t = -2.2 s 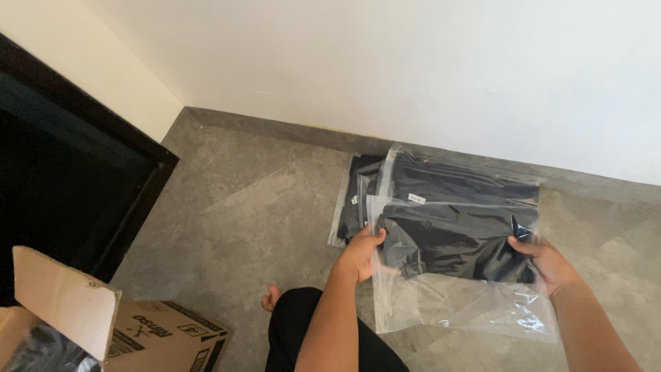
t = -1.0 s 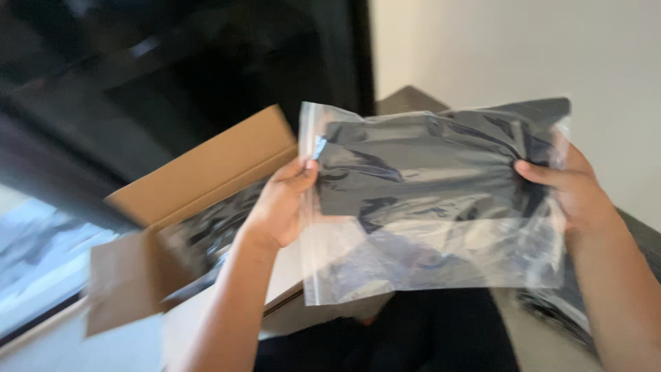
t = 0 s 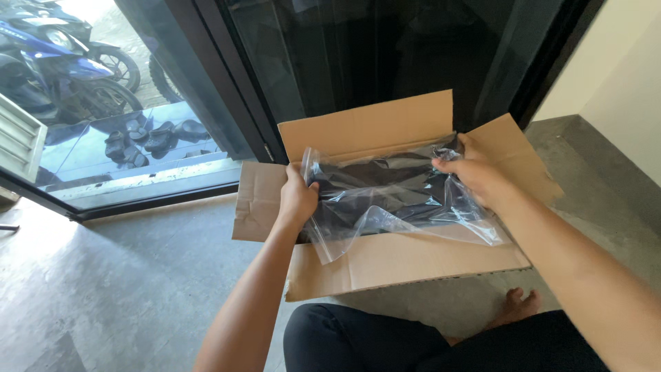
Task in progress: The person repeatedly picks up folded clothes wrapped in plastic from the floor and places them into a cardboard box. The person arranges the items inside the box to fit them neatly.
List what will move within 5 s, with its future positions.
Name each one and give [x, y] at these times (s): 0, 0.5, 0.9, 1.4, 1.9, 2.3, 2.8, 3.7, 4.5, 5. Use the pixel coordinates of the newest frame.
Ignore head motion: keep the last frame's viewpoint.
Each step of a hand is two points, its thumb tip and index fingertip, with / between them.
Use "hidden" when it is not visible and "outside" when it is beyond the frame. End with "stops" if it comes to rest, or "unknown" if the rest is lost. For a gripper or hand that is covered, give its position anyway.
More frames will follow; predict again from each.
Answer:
narrow black garment in clear plastic bag: [384, 194] [383, 191] [380, 192] [379, 197] [377, 200] [380, 205] [382, 199] [384, 202] [508, 217] [508, 217]
left hand: [316, 183]/[303, 169] [334, 234]/[338, 234] [342, 231]/[344, 235] [354, 245]/[353, 185] [352, 250]/[355, 190] [354, 247]/[356, 192] [347, 225]/[371, 191] [358, 222]/[363, 200] [553, 232]/[565, 226] outside
right hand: [428, 164]/[457, 136] [429, 222]/[426, 230] [423, 226]/[419, 231] [421, 234]/[391, 183] [417, 240]/[388, 190] [420, 250]/[390, 191] [412, 239]/[381, 207] [417, 223]/[399, 199] [592, 260]/[568, 236] outside

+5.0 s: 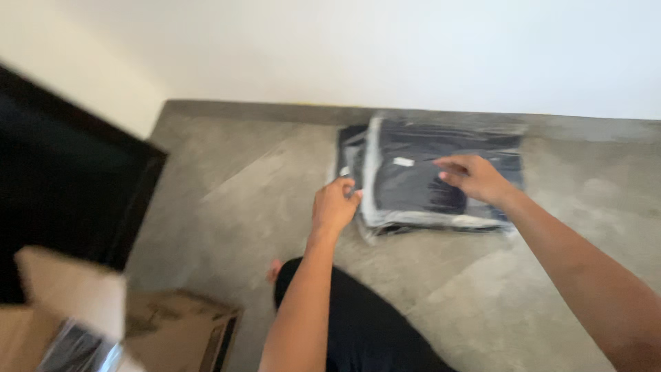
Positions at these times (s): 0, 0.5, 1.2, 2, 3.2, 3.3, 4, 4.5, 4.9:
navy garment in labeled plastic bag: [442, 178] [448, 161] [451, 154] [442, 180] [406, 159] [386, 159] outside outside outside
left hand: [360, 193]/[351, 184] [371, 189]/[367, 183] [372, 173]/[371, 175] [367, 171]/[371, 171] [315, 150]/[320, 135] [291, 155]/[295, 138] outside outside outside
right hand: [439, 175]/[437, 163] [512, 167]/[537, 150] [500, 146]/[511, 143] [505, 165]/[501, 162] [471, 150]/[470, 131] [457, 145]/[454, 131] [171, 232]/[150, 203] [20, 371]/outside [61, 367]/[43, 306]

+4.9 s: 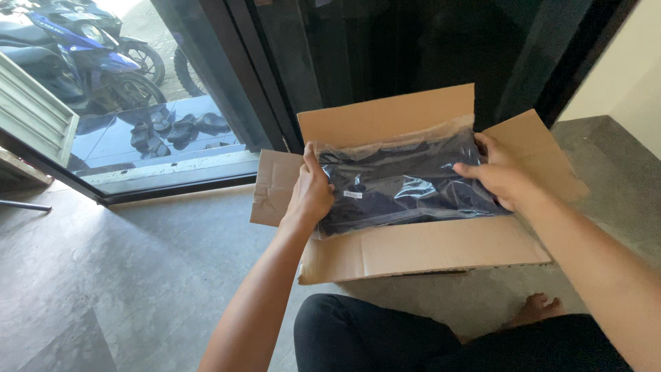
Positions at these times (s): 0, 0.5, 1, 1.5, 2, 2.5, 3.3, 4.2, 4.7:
navy garment in labeled plastic bag: [398, 184] [398, 184] [399, 188] [397, 192] [398, 201] [400, 199] [400, 196] [400, 184] [399, 180]
left hand: [329, 186]/[306, 144] [347, 223]/[350, 224] [342, 225]/[343, 219] [351, 229]/[364, 178] [357, 237]/[364, 185] [355, 233]/[365, 184] [353, 229]/[363, 184] [374, 216]/[381, 213] [372, 212]/[373, 200]
right hand: [451, 168]/[476, 135] [471, 217]/[446, 211] [461, 215]/[464, 225] [454, 222]/[424, 181] [450, 235]/[424, 191] [454, 224]/[421, 190] [425, 229]/[398, 183] [449, 211]/[452, 222] [436, 203]/[460, 230]

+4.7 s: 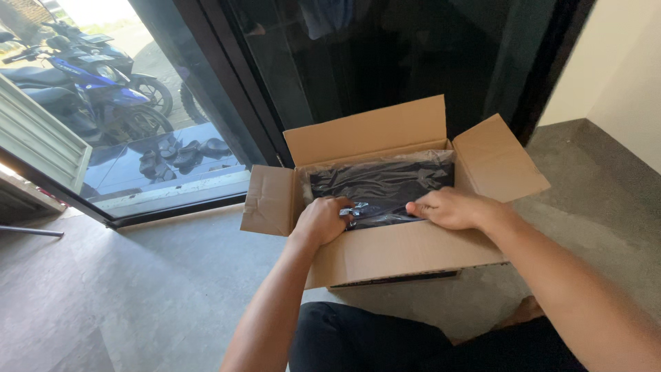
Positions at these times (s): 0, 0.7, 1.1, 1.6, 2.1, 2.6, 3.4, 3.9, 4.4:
left hand: [352, 217]/[353, 207] [359, 211]/[358, 205] [449, 216]/[450, 195] outside outside outside outside outside outside
right hand: [402, 203]/[428, 228] [404, 201]/[411, 215] [521, 202]/[491, 175] outside outside outside outside outside outside

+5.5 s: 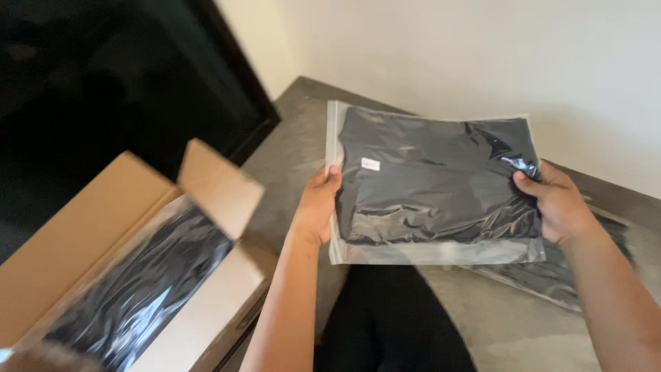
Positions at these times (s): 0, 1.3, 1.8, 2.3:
black garment in labeled plastic bag: [434, 186] [150, 276] [142, 287] [148, 288]
left hand: [337, 168]/[344, 158] outside/[6, 351] [69, 366]/[15, 342] outside/[89, 318]
right hand: [515, 176]/[514, 169] [182, 208]/[173, 199] [157, 238]/[132, 175] [198, 302]/[162, 267]

